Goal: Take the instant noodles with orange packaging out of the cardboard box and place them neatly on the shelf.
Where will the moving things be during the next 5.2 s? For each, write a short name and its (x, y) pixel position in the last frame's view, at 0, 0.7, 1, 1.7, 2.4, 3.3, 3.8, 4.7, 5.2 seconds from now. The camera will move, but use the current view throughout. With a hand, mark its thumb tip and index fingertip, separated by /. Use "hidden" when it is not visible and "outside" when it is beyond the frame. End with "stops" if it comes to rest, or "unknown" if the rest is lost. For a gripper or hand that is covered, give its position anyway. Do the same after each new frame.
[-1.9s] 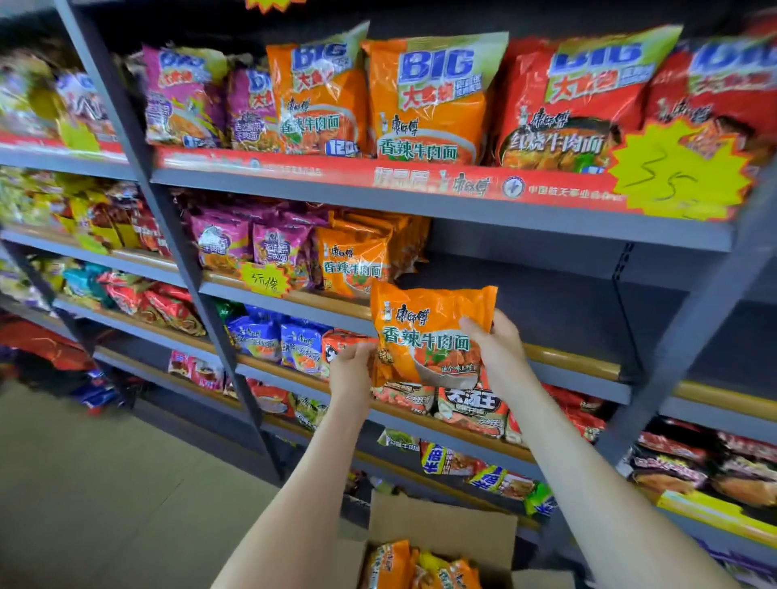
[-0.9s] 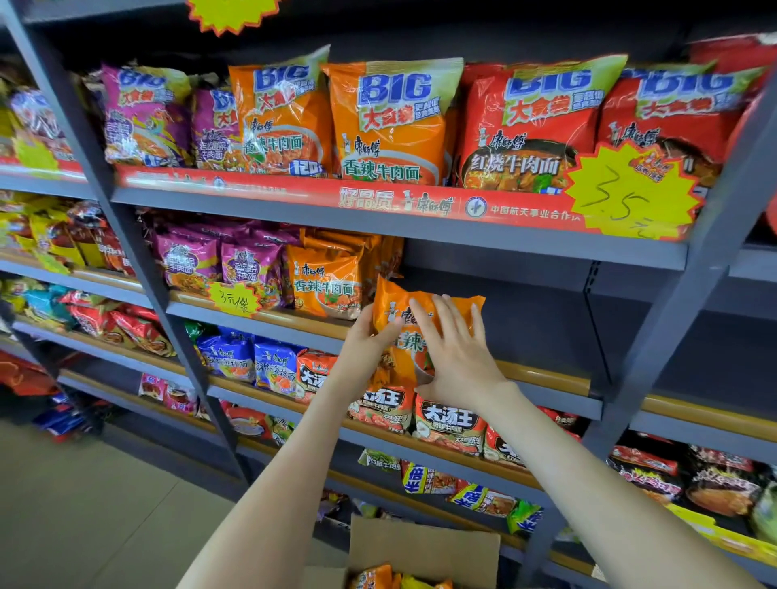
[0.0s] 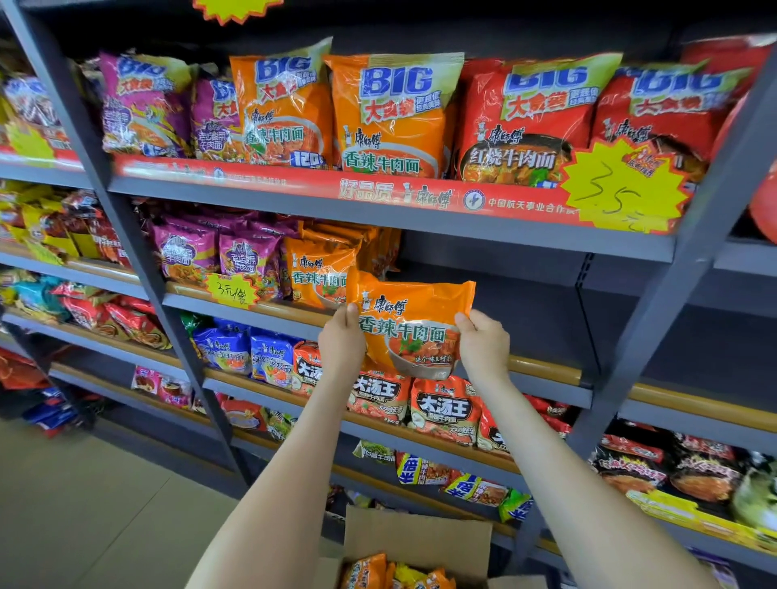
orange instant noodle packet: (410, 325) (424, 290) (423, 309) (420, 303) (426, 296) (438, 245) (442, 241) hidden hidden
left hand: (350, 300)/(356, 309) (418, 301)/(421, 274) (422, 307)/(430, 294) (422, 299)/(418, 276) (425, 296)/(429, 278) (424, 281)/(430, 252) (421, 273)/(421, 247) unknown
right hand: (463, 310)/(458, 335) (433, 289)/(465, 264) (423, 309)/(442, 274) (416, 323)/(418, 276) (416, 318)/(418, 267) (439, 273)/(432, 243) (424, 269)/(424, 242) unknown

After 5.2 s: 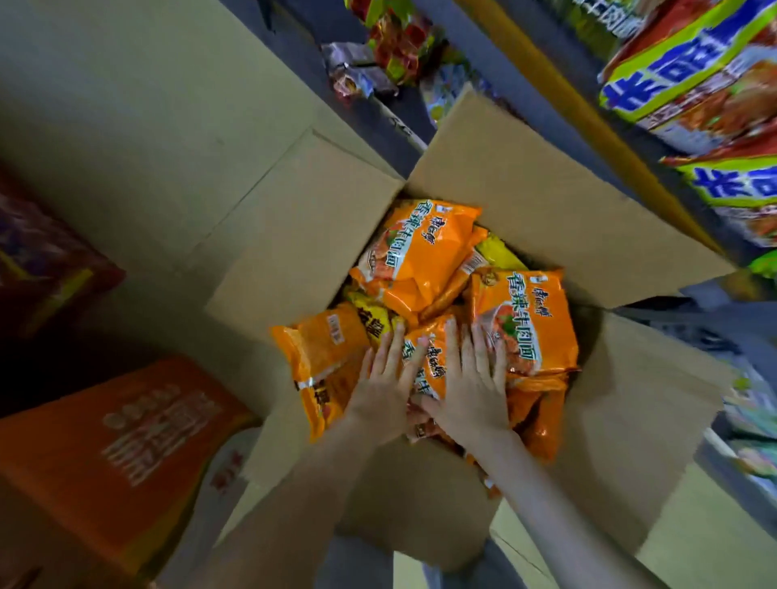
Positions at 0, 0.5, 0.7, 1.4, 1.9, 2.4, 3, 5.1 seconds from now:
orange instant noodle packet: (433, 368) (440, 393) (457, 417) hidden hidden hidden hidden hidden
left hand: (431, 409)/(420, 334) (432, 395)/(414, 306) (436, 396)/(422, 329) unknown

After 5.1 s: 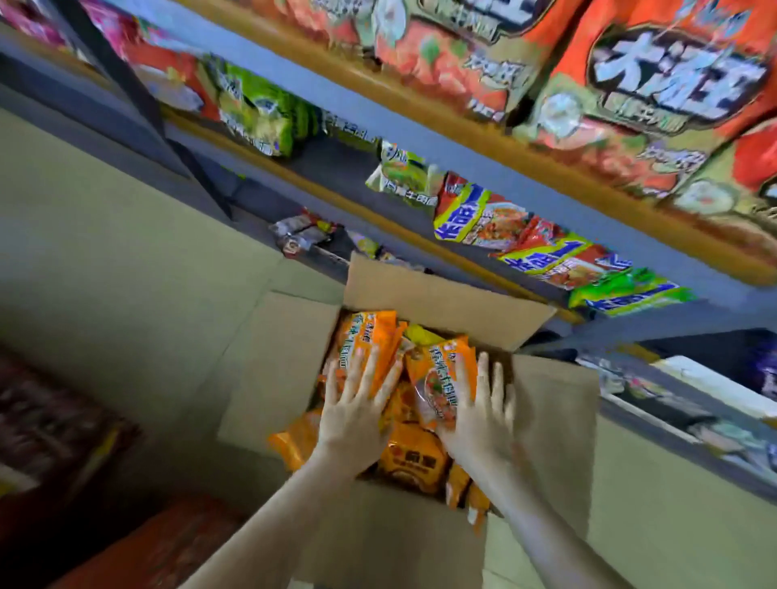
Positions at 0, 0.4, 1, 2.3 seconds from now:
orange instant noodle packet: (442, 379) (446, 379) (489, 381) hidden

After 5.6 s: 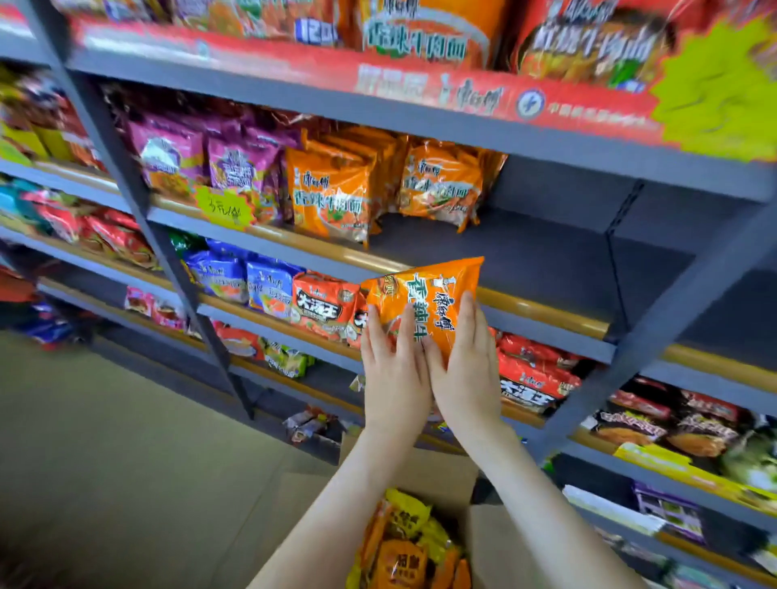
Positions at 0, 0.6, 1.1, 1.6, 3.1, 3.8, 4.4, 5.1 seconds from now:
orange instant noodle packet: hidden (440, 209) (427, 203) (434, 193) hidden hidden (434, 192) (434, 192)
orange instant noodle packet: (446, 570) (446, 570) (446, 570) (446, 570) (446, 570) (438, 546) (440, 432) (439, 260)

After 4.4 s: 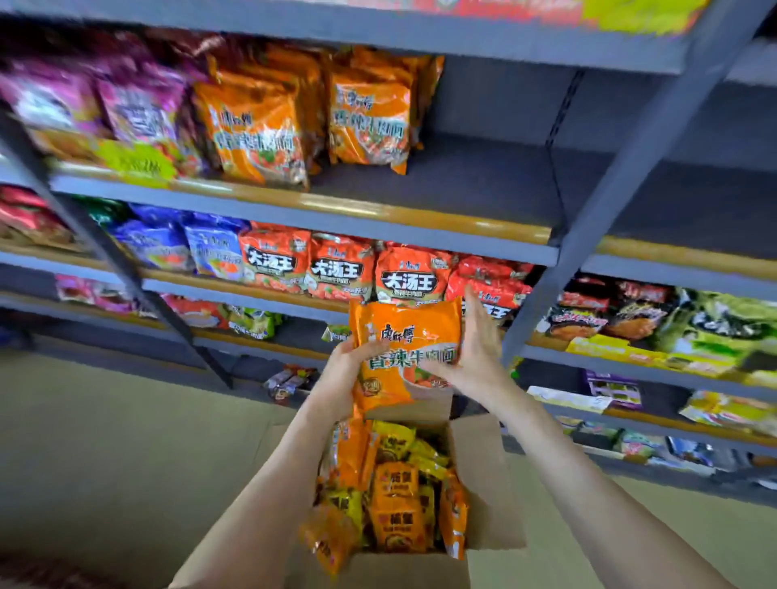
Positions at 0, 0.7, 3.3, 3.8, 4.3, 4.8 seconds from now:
orange instant noodle packet: (406, 352) (378, 179) hidden hidden (368, 118) (368, 118)
orange instant noodle packet: (453, 515) hidden (438, 497) (414, 411) (405, 344) (371, 242)
left hand: (393, 346)/(391, 339) (350, 164)/(349, 152) (433, 521)/(422, 490) (413, 432)/(404, 408) (401, 334)/(400, 323) (359, 231)/(363, 215)
right hand: (413, 357)/(464, 284) (370, 254)/(359, 140) (444, 490)/(453, 485) (411, 420)/(417, 405) (395, 398)/(391, 307) (363, 305)/(349, 193)

